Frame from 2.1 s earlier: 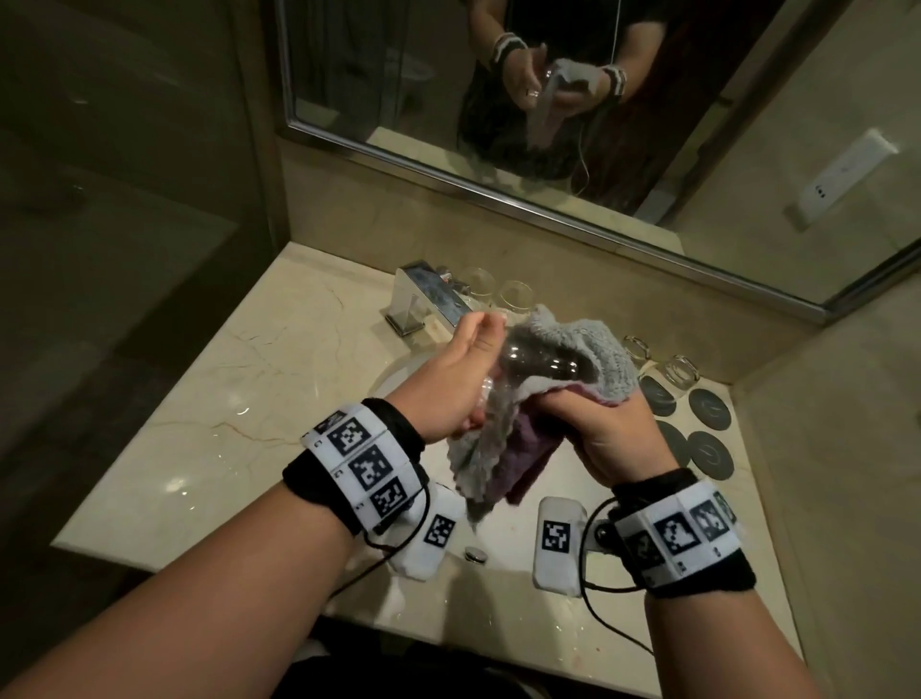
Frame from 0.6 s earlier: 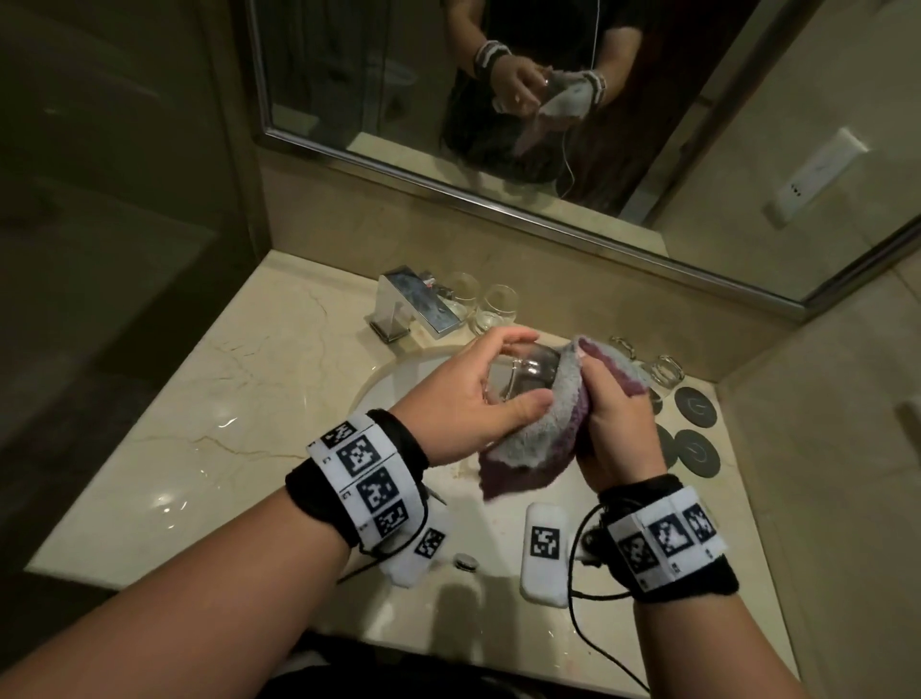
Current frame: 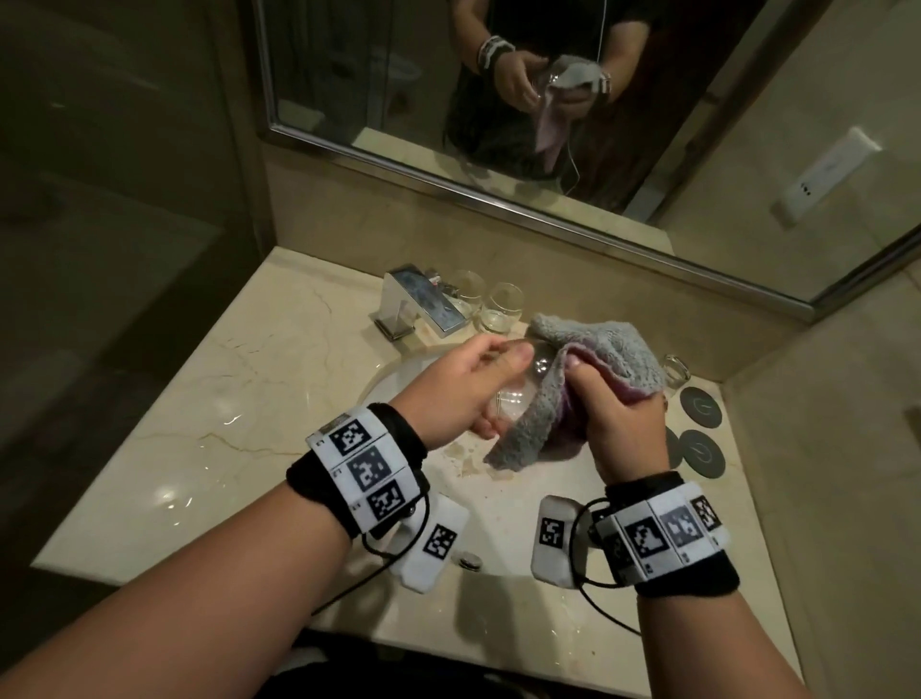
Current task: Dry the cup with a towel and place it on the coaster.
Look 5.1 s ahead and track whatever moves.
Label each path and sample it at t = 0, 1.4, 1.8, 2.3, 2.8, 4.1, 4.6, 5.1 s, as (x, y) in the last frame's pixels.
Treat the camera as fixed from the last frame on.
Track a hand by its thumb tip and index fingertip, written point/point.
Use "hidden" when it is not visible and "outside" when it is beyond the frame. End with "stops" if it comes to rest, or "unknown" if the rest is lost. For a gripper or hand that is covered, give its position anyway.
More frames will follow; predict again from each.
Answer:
grey and purple towel: (578, 378) (592, 387) (577, 384) (564, 408) (559, 428) (614, 459) (647, 431) (572, 445)
clear glass cup: (524, 383) (526, 388) (520, 395) (520, 385) (530, 391) (788, 452) (901, 517) (893, 486)
left hand: (533, 347)/(531, 340) (533, 343)/(529, 340) (545, 369)/(531, 347) (546, 397)/(525, 344) (536, 349)/(525, 344) (649, 442)/(618, 376) (599, 402)/(597, 402) (615, 402)/(592, 418)
right hand: (562, 357)/(563, 347) (589, 366)/(587, 351) (570, 374)/(569, 357) (570, 354)/(557, 354) (578, 362)/(561, 361) (644, 372)/(581, 379) (609, 423)/(612, 420) (563, 478)/(554, 466)

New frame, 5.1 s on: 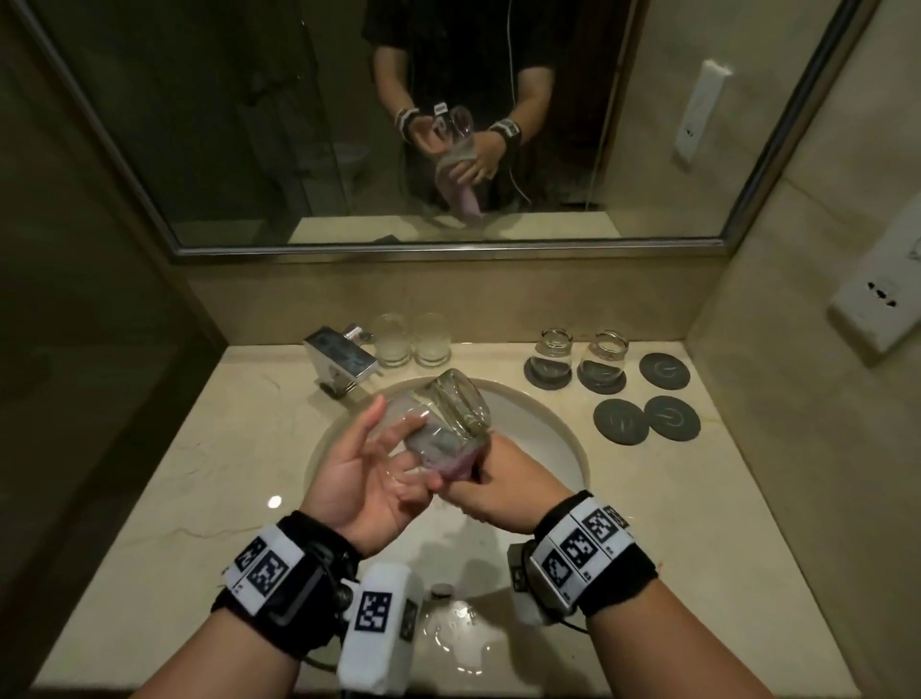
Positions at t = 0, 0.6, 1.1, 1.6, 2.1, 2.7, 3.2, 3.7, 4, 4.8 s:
grey and purple towel: (446, 450) (453, 423) (488, 432) (491, 423) (471, 428) (419, 414) (327, 446) (305, 443) (327, 422) (382, 419)
clear glass cup: (446, 415) (467, 397) (596, 357) (689, 328) (665, 349) stops
clear glass cup: (432, 339) (432, 339) (432, 339) (432, 339) (432, 339) (432, 339) (428, 335) (442, 339) (444, 345) (379, 380)
left hand: (400, 402)/(434, 420) (428, 378)/(463, 384) (457, 378)/(486, 401) (458, 376)/(484, 395) (438, 387)/(464, 402) (385, 372)/(413, 388) (284, 407)/(325, 416) (257, 406)/(301, 413) (279, 374)/(318, 386) (344, 330)/(386, 368)
right hand: (436, 484)/(438, 475) (472, 398)/(479, 361) (590, 366)/(609, 347) (669, 327)/(703, 318) (649, 349)/(678, 336) (571, 285)/(583, 274) (422, 356)/(420, 339) (445, 346)/(446, 348) (462, 362)/(457, 357) (401, 390)/(399, 390)

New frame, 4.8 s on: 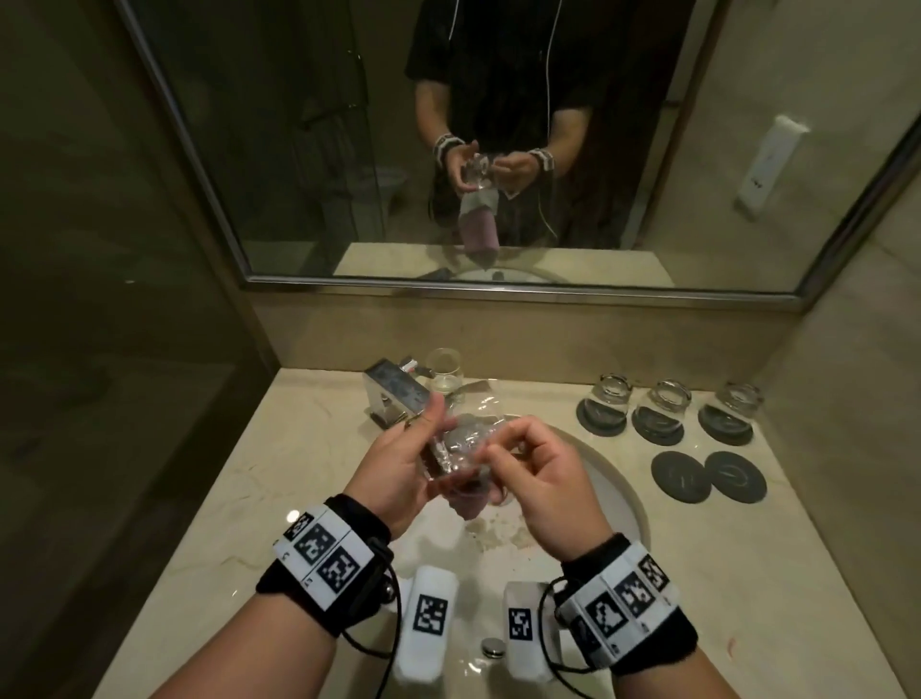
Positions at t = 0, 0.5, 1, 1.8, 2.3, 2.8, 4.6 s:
grey and purple towel: (469, 476) (495, 451) (500, 487) (498, 482) (502, 476) (507, 484) (550, 457)
clear glass cup: (463, 432) (468, 408) (456, 423) (514, 448) (506, 455) (504, 467) (455, 433)
left hand: (441, 384)/(468, 419) (435, 367)/(473, 393) (438, 386)/(467, 409) (511, 410)/(524, 429) (526, 415)/(515, 434) (527, 418)/(515, 449) (452, 389)/(452, 416)
right hand: (491, 448)/(490, 448) (449, 483)/(473, 460) (517, 466)/(499, 452) (509, 471)/(478, 481) (512, 487)/(492, 480) (491, 466)/(492, 455) (480, 555)/(527, 522)

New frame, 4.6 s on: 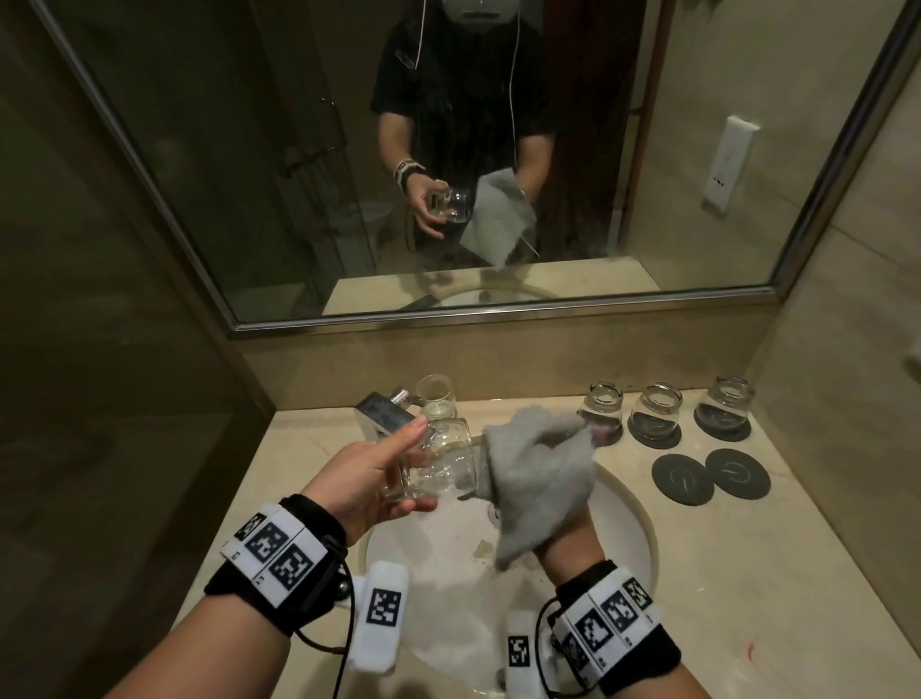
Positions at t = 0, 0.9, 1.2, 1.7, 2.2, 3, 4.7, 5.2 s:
grey and purple towel: (535, 476) (502, 502) (507, 491) stops
clear glass cup: (439, 461) (483, 453) (487, 455) (488, 456) (477, 456) (491, 457) stops
left hand: (429, 419)/(436, 444) (460, 414)/(461, 434) (460, 413)/(454, 452) (454, 405)/(459, 446) (444, 401)/(465, 429) (471, 421)/(469, 437) (460, 405)/(466, 445) (477, 426)/(474, 431)
right hand: (474, 583)/(519, 543) (448, 577)/(471, 496) (490, 487)/(486, 475) (495, 517)/(505, 495) (472, 515)/(482, 487) (468, 497)/(473, 494) (488, 507)/(504, 478) (489, 495)/(480, 490)

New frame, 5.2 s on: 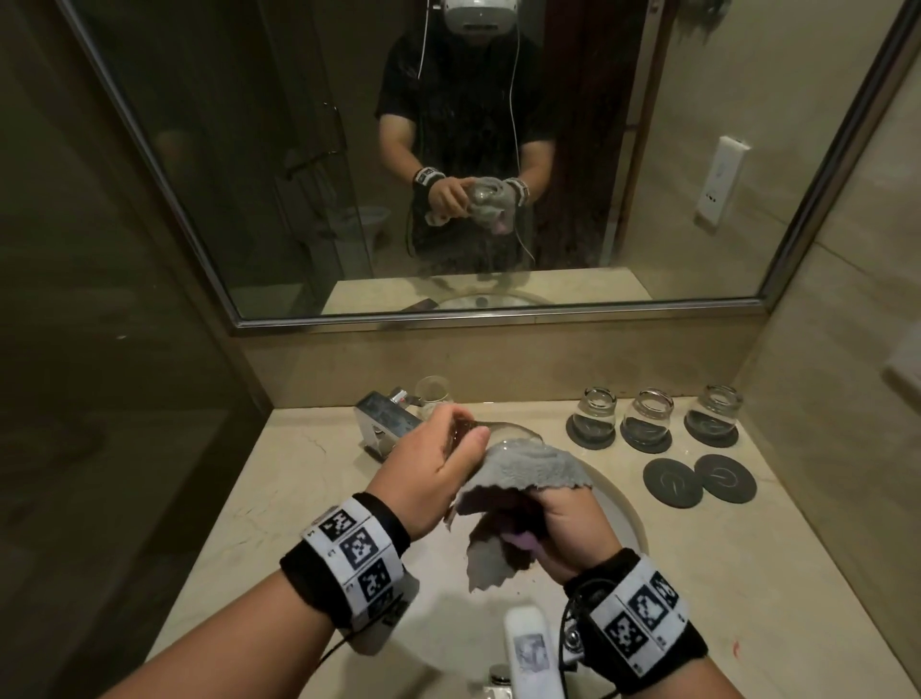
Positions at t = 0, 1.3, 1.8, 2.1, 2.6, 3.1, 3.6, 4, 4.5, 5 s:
grey and purple towel: (514, 487) (526, 481) (535, 491) (550, 501) (542, 510) (555, 495) (552, 495) (553, 498) (554, 505) (567, 495)
clear glass cup: (492, 451) (494, 448) (513, 458) (517, 465) (515, 464) (535, 459) (526, 465) stops
left hand: (481, 422)/(478, 427) (458, 395)/(481, 437) (494, 421)/(495, 449) (490, 408)/(505, 453) (515, 434)/(507, 444) (511, 409)/(513, 444) (500, 414)/(503, 459) (496, 416)/(500, 452) (517, 424)/(506, 433) (499, 407)/(522, 455)
right hand: (491, 489)/(482, 485) (484, 483)/(481, 467) (518, 482)/(510, 484) (517, 503)/(524, 500) (527, 479)/(508, 473) (535, 498)/(537, 494) (532, 484)/(524, 487) (524, 508)/(514, 489) (527, 501)/(526, 499) (533, 505)/(544, 491)

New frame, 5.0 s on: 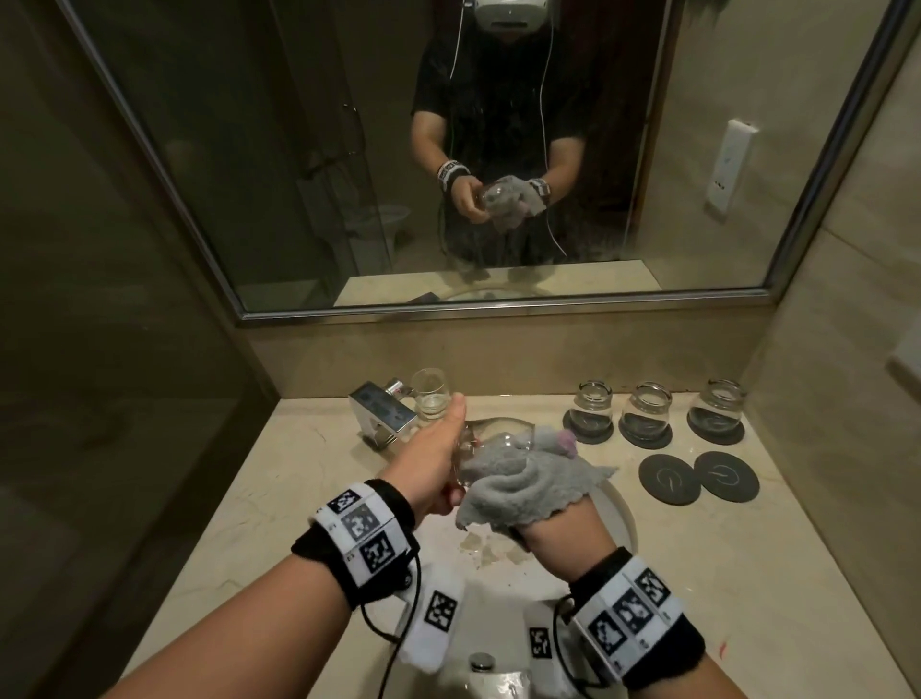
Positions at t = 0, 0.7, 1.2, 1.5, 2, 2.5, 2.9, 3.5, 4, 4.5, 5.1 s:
grey and purple towel: (530, 481) (522, 498) (563, 479) (552, 478) (532, 476) (526, 471) (532, 473) (537, 474) (538, 466) (534, 479) (525, 475)
clear glass cup: (492, 448) (502, 445) (477, 454) (485, 454) (487, 461) (476, 448) (485, 449) (494, 457) (497, 453) (491, 450) (485, 467)
left hand: (464, 392)/(489, 441) (489, 414)/(489, 421) (443, 398)/(462, 428) (453, 402)/(472, 430) (475, 411)/(482, 446) (493, 429)/(486, 442) (492, 425)/(486, 442) (485, 399)/(490, 432) (494, 410)/(489, 448) (506, 434)/(497, 433) (480, 399)/(488, 434)
right hand: (498, 491)/(504, 476) (488, 486)/(479, 468) (532, 470)/(516, 444) (491, 490)/(502, 452) (492, 504)/(492, 473) (516, 453)/(483, 482) (511, 446)/(497, 456) (529, 442)/(511, 441) (504, 479)/(510, 496) (518, 438)/(495, 443) (508, 469)/(505, 432)

